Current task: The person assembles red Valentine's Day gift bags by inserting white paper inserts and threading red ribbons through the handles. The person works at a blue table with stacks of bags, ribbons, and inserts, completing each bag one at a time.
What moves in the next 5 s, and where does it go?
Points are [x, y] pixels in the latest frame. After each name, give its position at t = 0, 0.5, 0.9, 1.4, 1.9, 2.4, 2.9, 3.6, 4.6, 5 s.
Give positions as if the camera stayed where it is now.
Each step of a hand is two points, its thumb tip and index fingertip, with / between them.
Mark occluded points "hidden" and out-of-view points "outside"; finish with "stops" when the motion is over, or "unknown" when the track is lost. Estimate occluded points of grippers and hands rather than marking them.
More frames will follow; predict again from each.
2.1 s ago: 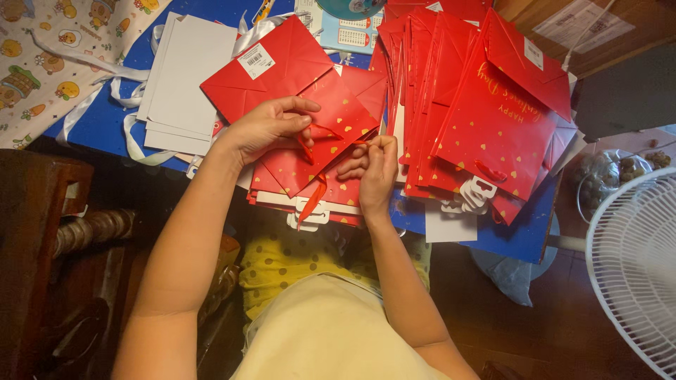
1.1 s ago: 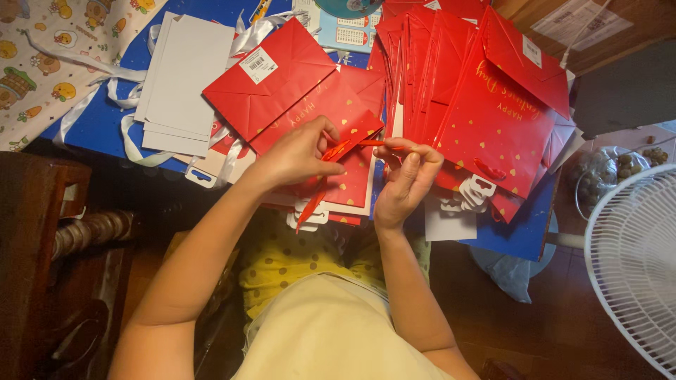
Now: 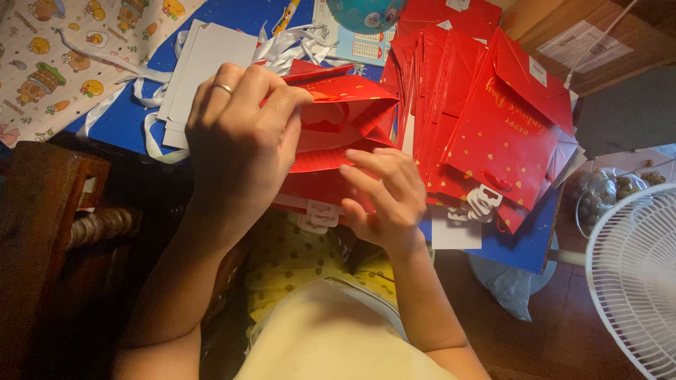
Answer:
red Valentine's gift bag: [333, 118] [321, 94] [328, 130] [325, 131] [328, 139] [336, 140] [332, 135] [327, 133] stops
white ribbon handle: hidden hidden hidden hidden hidden hidden hidden [236, 125] [229, 139] [248, 119]
stack of white paper inserts: [206, 69] [206, 69] [206, 69] [217, 62] [202, 48] [188, 73] [197, 63] [203, 74] stops
left hand: [293, 109]/[298, 101] [294, 140]/[297, 140] [250, 57]/[256, 46] [251, 104]/[200, 26] [234, 87]/[194, 11] [262, 104]/[254, 42] [255, 104]/[252, 49] [231, 138]/[242, 110] [236, 144]/[235, 138] [231, 125]/[239, 114]
right hand: [332, 192]/[341, 160] [426, 144]/[432, 131] [399, 144]/[409, 121] [300, 161]/[316, 120] [304, 170]/[318, 129] [310, 169]/[324, 129] [295, 138]/[302, 96] [257, 153]/[242, 132] [243, 147]/[249, 140] [275, 105]/[279, 108]

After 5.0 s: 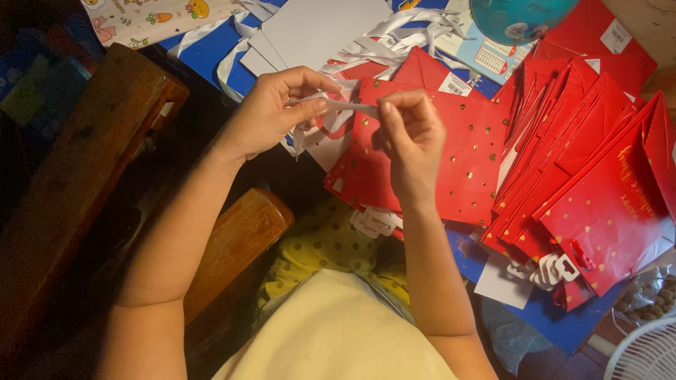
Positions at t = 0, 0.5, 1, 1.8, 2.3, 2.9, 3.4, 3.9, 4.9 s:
red Valentine's gift bag: [425, 153] [425, 153] [425, 153] [427, 171] [415, 145] [391, 139] stops
white ribbon handle: [349, 108] [397, 128] [418, 121] [526, 351] [535, 311] [499, 262] [496, 279] [418, 189] [415, 194]
left hand: [328, 108]/[338, 98] [322, 130]/[334, 111] [364, 136]/[374, 90] [431, 233]/[471, 196] [419, 201]/[442, 170] [391, 213]/[386, 194] [421, 204]/[416, 176] [400, 201]/[406, 165] [403, 186]/[403, 182]
right hand: [384, 103]/[385, 108] [497, 104]/[492, 108] [357, 152]/[361, 146] outside outside [611, 274]/[602, 263] [589, 265]/[595, 267] [426, 193]/[425, 188] [428, 185]/[419, 183]

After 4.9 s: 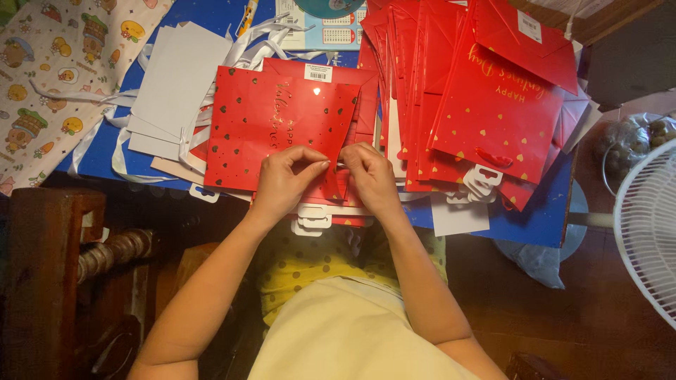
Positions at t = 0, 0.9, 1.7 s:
white ribbon handle: [338, 166] [304, 125] [323, 159]
left hand: [322, 165]/[322, 161] [268, 76]/[271, 75] [326, 117]/[327, 111]
right hand: [343, 152]/[339, 155] [343, 163]/[339, 139] [350, 111]/[344, 93]

